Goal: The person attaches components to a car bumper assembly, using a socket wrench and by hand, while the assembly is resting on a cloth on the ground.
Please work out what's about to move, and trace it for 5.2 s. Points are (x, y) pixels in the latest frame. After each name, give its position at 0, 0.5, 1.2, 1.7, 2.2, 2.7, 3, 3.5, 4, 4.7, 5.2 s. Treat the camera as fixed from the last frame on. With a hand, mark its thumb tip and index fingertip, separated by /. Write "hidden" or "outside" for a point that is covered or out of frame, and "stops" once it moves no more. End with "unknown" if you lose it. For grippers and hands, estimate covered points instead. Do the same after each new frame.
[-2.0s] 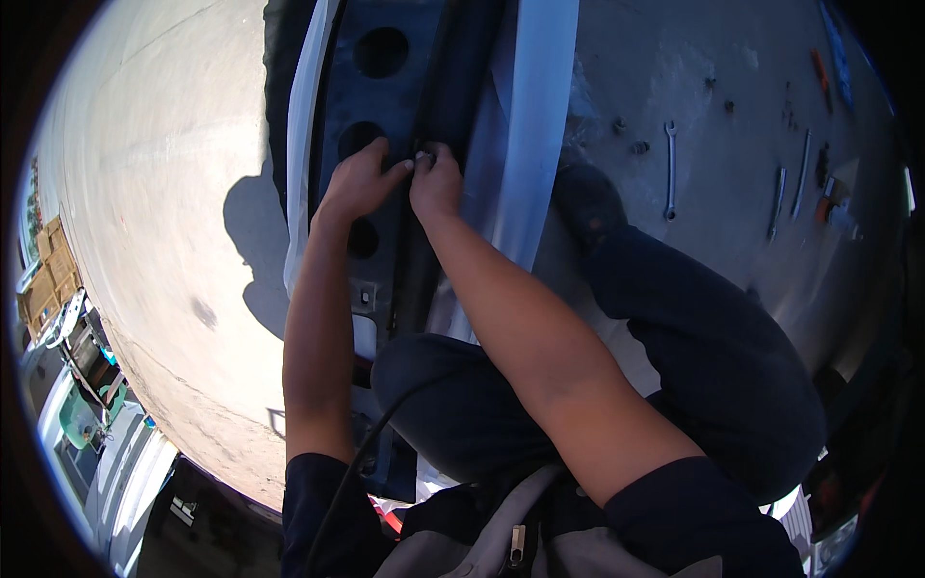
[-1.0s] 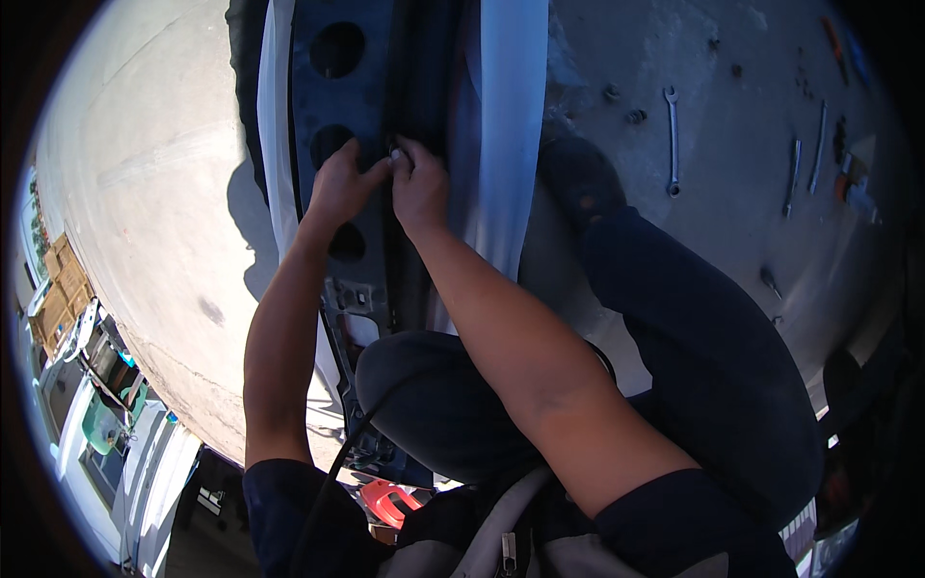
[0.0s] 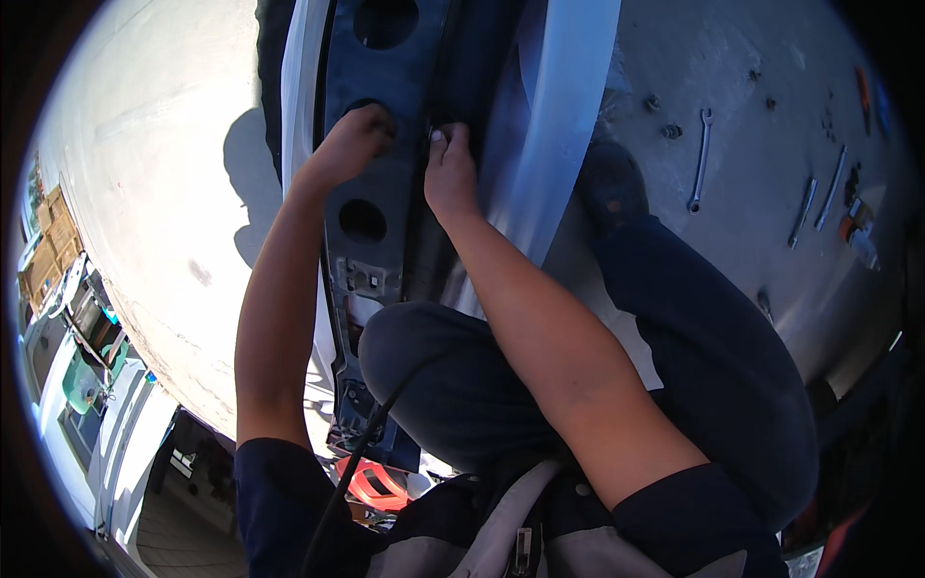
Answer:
left hand: (385, 134)/(392, 128) (391, 133)/(390, 134) (386, 138)/(383, 142) (382, 129)/(384, 140) (383, 132)/(394, 136) (385, 131)/(393, 137) (388, 134)/(392, 140) (387, 131)/(391, 137) (386, 138)/(387, 137) (397, 115)/(396, 119) (384, 121)/(388, 127)

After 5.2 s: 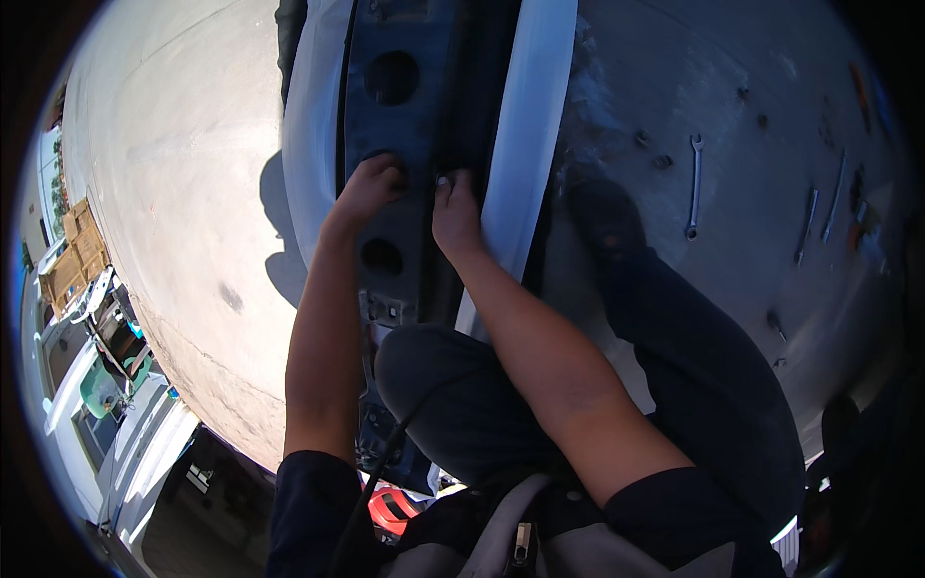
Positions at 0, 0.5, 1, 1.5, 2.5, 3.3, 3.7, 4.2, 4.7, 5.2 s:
left hand: (398, 168)/(402, 173) (391, 189)/(393, 185) (399, 188)/(402, 184) (396, 186)/(398, 185) (389, 183)/(389, 182) (403, 182)/(401, 187) (401, 178)/(400, 186) (400, 173)/(402, 186) (400, 178)/(401, 187) (392, 179)/(391, 185)
right hand: (441, 178)/(445, 176) (453, 106)/(454, 101) (453, 91)/(448, 117) (440, 175)/(445, 161) (440, 184)/(446, 178) (442, 182)/(445, 179) (441, 183)/(444, 180) (443, 183)/(446, 178) (441, 183)/(446, 176) (433, 186)/(440, 180)

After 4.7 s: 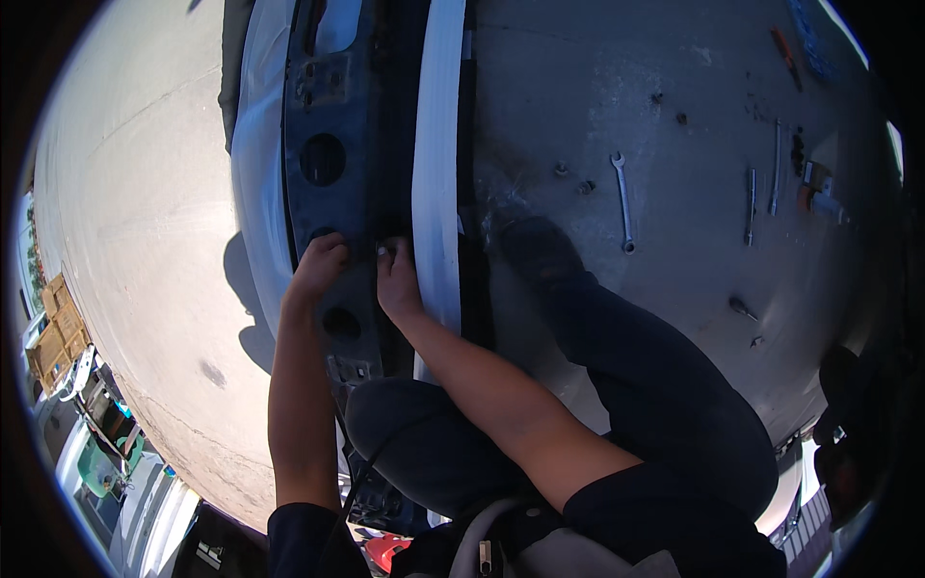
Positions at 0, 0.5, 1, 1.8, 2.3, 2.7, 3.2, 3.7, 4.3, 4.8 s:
left hand: (346, 249)/(348, 258) (339, 251)/(340, 257) (341, 249)/(336, 249) (357, 232)/(346, 249) (360, 228)/(351, 245) (372, 238)/(351, 256) (371, 239)/(351, 252) (365, 231)/(352, 253) stops

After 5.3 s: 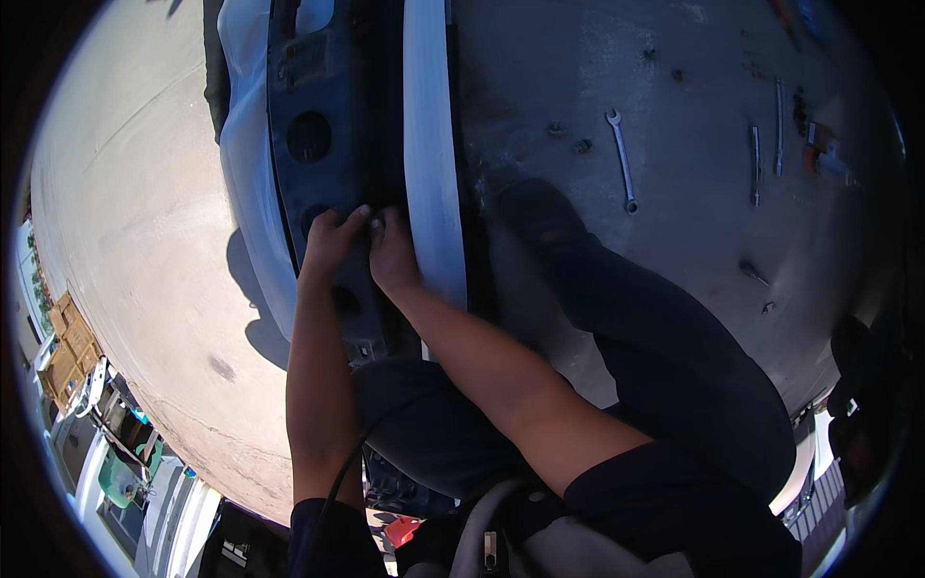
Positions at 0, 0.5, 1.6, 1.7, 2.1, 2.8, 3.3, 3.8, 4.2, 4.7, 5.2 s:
short metal bolt with washer: (581, 147) (581, 147) (332, 243) (312, 257) (246, 260) (233, 392) (256, 461) (306, 438) (324, 437) (319, 424) (251, 402)
small metal nut: hidden hidden hidden hidden hidden (232, 402) (263, 462) (313, 431) (330, 433) (324, 421) hidden
left hand: (367, 210)/(349, 231) (367, 209)/(350, 232) (314, 303)/(278, 287) (292, 322)/(267, 314) (223, 402)/(202, 400) (224, 408)/(253, 409) (266, 465)/(261, 463) (311, 437)/(316, 428) (331, 440)/(335, 430) (316, 425)/(321, 421) (333, 332)/(330, 335)
right hand: (377, 220)/(381, 212) (366, 247)/(379, 221) (290, 287)/(294, 258) (276, 318)/(278, 292) (206, 364)/(211, 336) (234, 411)/(223, 404) (259, 456)/(254, 447) (294, 441)/(292, 437) (315, 444)/(314, 440) (309, 430)/(308, 424) (251, 400)/(251, 397)

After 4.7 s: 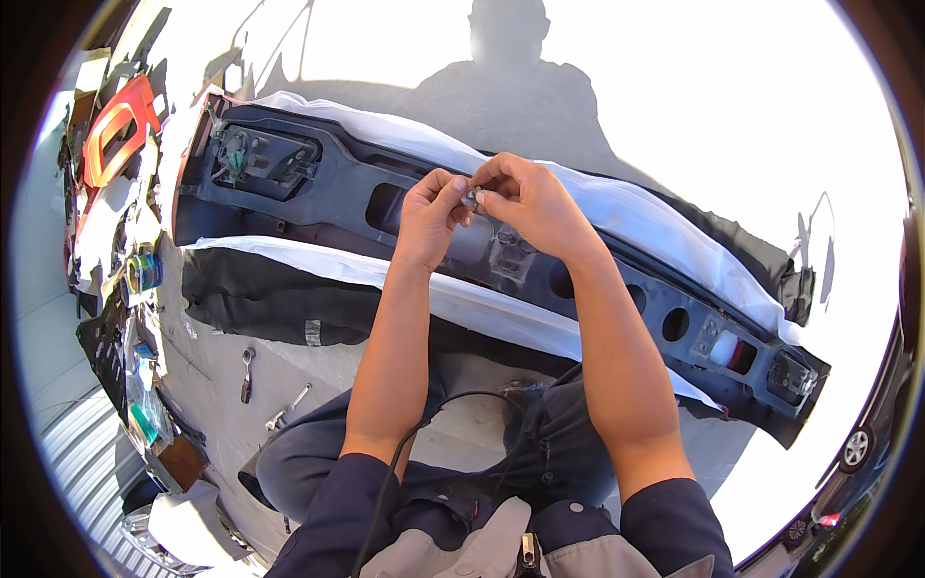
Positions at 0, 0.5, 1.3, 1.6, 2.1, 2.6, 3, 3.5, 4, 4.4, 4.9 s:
dark car bumper assembly: (622, 301) (622, 301) (622, 301) (622, 301) (622, 301) (618, 323) (615, 322) (625, 321) stops
short metal bolt with washer: (473, 197) (586, 167) (509, 197) (505, 203) (507, 207) (503, 242) (497, 245) (499, 235) (498, 233) (495, 234) (487, 221)
left hand: (463, 179)/(465, 190) (511, 202)/(507, 193) (510, 205)/(509, 180) (502, 206)/(488, 184) (475, 191)/(472, 206) (463, 230)/(472, 241) (465, 239)/(471, 247) (474, 224)/(481, 234) (476, 222)/(483, 232) (474, 217)/(480, 233) (472, 235)/(461, 217)
right hand: (487, 197)/(484, 187) (592, 173)/(586, 164) (511, 198)/(509, 201) (504, 203)/(508, 205) (508, 202)/(507, 203) (508, 236)/(503, 236) (502, 240)/(498, 239) (503, 231)/(506, 227) (496, 227)/(504, 230) (493, 241)/(502, 229) (481, 185)/(471, 210)

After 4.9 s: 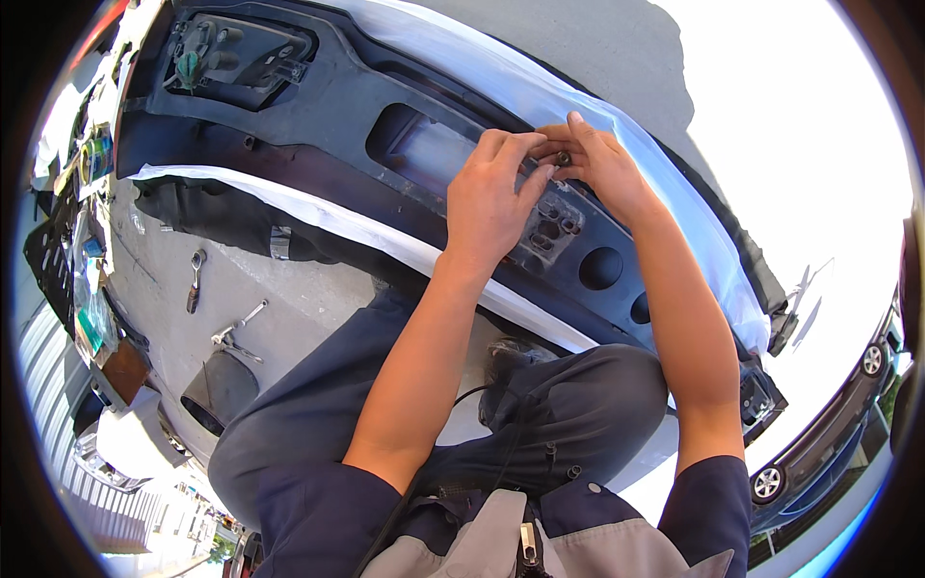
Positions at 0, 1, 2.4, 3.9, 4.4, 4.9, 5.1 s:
left hand: (542, 171)/(534, 143) (532, 182)/(532, 181) (534, 191)/(534, 185) (528, 177)/(533, 174) (535, 190)/(540, 185) stops
right hand: (574, 115)/(538, 137) (562, 163)/(554, 164) (556, 186)/(556, 162) (549, 196)/(553, 162) stops

